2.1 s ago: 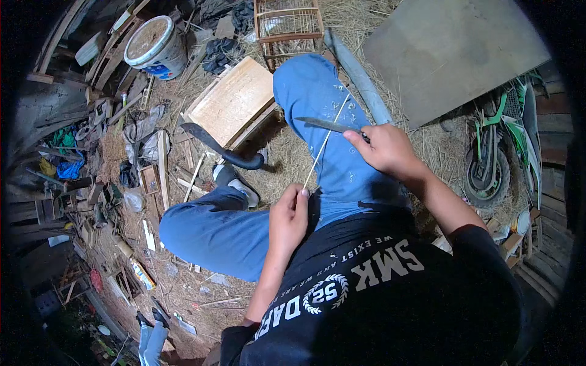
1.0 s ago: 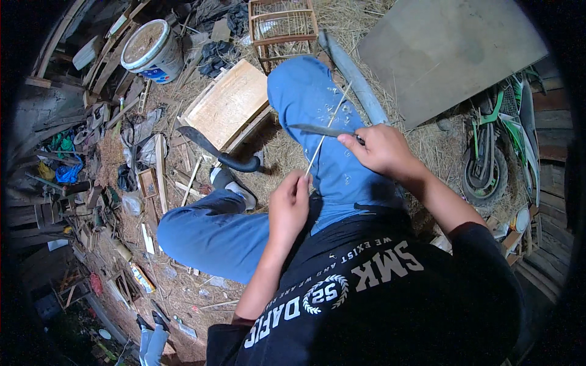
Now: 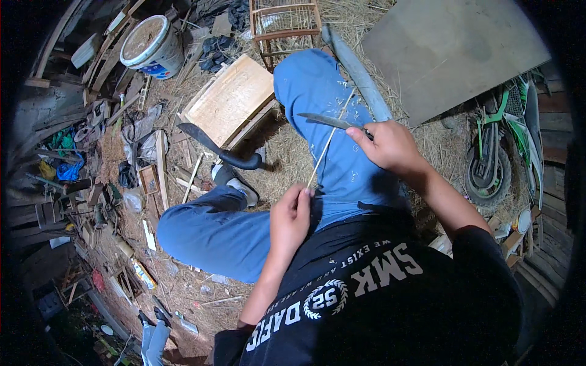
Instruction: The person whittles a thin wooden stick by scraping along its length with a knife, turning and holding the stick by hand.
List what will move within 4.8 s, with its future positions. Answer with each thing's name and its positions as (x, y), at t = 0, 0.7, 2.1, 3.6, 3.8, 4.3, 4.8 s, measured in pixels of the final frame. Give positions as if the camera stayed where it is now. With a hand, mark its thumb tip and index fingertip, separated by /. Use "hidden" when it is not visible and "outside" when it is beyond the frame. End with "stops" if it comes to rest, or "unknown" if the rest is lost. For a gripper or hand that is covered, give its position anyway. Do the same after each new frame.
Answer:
thin wooden stick: (331, 138) (321, 150) (330, 118) (349, 104) (350, 92) (345, 100) (343, 109)
small knife with black handle: (342, 124) (342, 124) (340, 132) stops
left hand: (305, 189)/(308, 193) (293, 201)/(295, 206) (311, 166)/(318, 175) (317, 156)/(320, 168) (324, 145)/(325, 157) (321, 156)/(323, 169) (318, 169)/(319, 181)
right hand: (348, 131)/(372, 145) (348, 132)/(374, 143) (347, 138)/(369, 148) (345, 145)/(371, 147) (344, 144)/(370, 146) (346, 142)/(373, 146) (347, 140)/(373, 145)

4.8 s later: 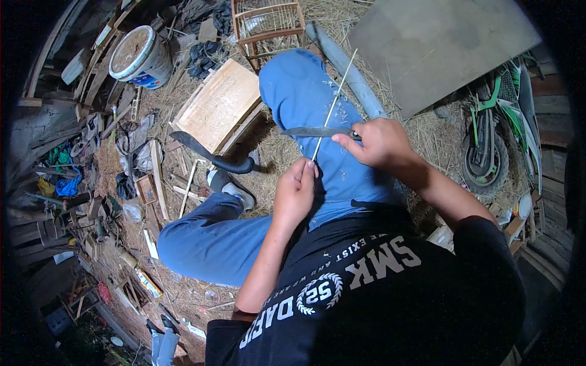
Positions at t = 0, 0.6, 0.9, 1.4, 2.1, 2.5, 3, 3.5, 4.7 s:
thin wooden stick: (332, 107) (330, 111) (323, 142) (317, 145) (308, 166) (308, 154) (304, 140) (324, 126) (319, 143)
left hand: (310, 169)/(312, 181) (307, 169)/(311, 185) (296, 198)/(299, 214) (290, 203)/(292, 216) (280, 225)/(283, 238) (297, 176)/(299, 186) (295, 161)/(299, 171) (316, 146)/(320, 156) (310, 159)/(315, 173)

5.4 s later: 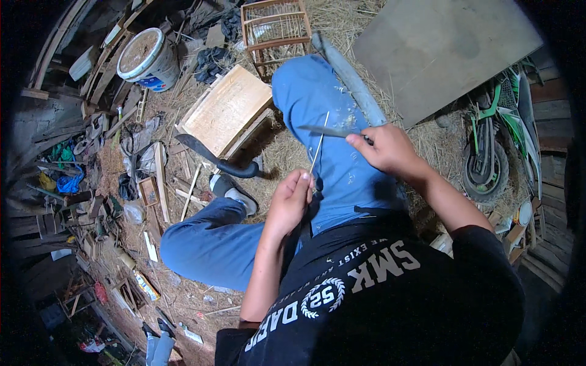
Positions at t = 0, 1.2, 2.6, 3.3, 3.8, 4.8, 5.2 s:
thin wooden stick: (316, 156) (231, 137) (286, 131) (324, 125) (329, 102) (330, 115) (323, 155)
small knife with black handle: (342, 134) (356, 110) (371, 80) (374, 97) (331, 139) (329, 144) (342, 126)
left hand: (307, 172)/(312, 186) (244, 150)/(250, 146) (228, 160)/(218, 144) (296, 167)/(296, 170) (312, 154)/(313, 160) (311, 167)/(310, 171) (302, 202)/(301, 207)
right hand: (349, 137)/(369, 148) (354, 107)/(373, 135) (351, 106)/(356, 110) (368, 99)/(364, 106) (340, 143)/(358, 145) (336, 150)/(362, 150) (349, 135)/(372, 143)

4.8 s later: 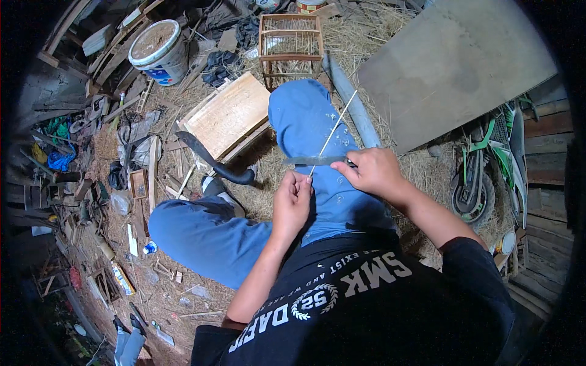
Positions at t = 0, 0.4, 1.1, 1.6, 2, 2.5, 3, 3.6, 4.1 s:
thin wooden stick: (332, 134) (321, 170) (337, 134) (334, 143) (341, 118) (334, 141) (334, 134) (339, 115) (323, 164)
small knife with black handle: (329, 161) (343, 146) (334, 158) (339, 151) (332, 158) (337, 152) (335, 158) (331, 156) (341, 147)
left hand: (308, 180)/(307, 184) (295, 213)/(294, 218) (313, 177)/(316, 182) (312, 187)/(316, 194) (319, 162)/(324, 170) (311, 186)/(316, 195) (311, 178)/(316, 186) (318, 160)/(323, 171) (294, 208)/(297, 216)
right hand: (335, 167)/(358, 170) (348, 155)/(368, 164) (342, 162)/(364, 166) (346, 157)/(366, 165) (340, 163)/(362, 167) (344, 158)/(365, 164) (341, 162)/(363, 166) (338, 163)/(359, 167) (346, 156)/(367, 165)

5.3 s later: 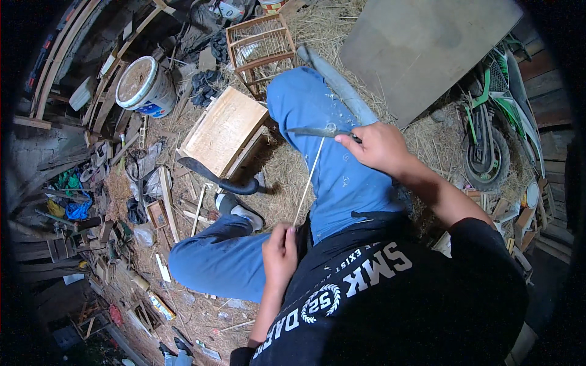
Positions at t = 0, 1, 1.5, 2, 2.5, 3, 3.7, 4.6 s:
thin wooden stick: (310, 175) (307, 173) (323, 135) (324, 120) (323, 141) (330, 109) (329, 111) (324, 134)
small knife with black handle: (331, 134) (330, 131) (329, 140) (322, 145) (331, 138) (325, 146) (324, 144) (327, 138)
left hand: (291, 228)/(292, 230) (287, 222)/(288, 228) (303, 184)/(304, 191) (308, 168)/(309, 174) (303, 190)/(304, 194) (315, 153)/(317, 158) (318, 153)/(318, 162) (307, 180)/(308, 187)
right hand: (338, 141)/(362, 147) (336, 138)/(361, 142) (335, 144)/(356, 148) (330, 151)/(356, 151) (337, 143)/(360, 150) (331, 151)/(357, 152) (332, 150)/(357, 151) (334, 145)/(359, 150)

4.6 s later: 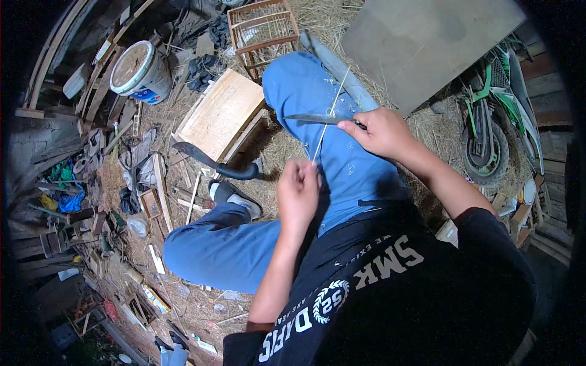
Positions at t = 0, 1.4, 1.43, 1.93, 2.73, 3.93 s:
thin wooden stick: (330, 115) (313, 156) (313, 153) (329, 85) (333, 83) (333, 91)
small knife with black handle: (333, 120) (341, 109) (341, 108) (329, 126) stops
left hand: (312, 163)/(313, 171) (293, 211)/(295, 218) (297, 204)/(299, 211) (317, 130)/(320, 137) (320, 131)/(323, 140) (319, 138)/(325, 148)
right hand: (340, 127)/(365, 134) (347, 115)/(365, 129) (346, 115)/(365, 131) (337, 132)/(361, 134) stops

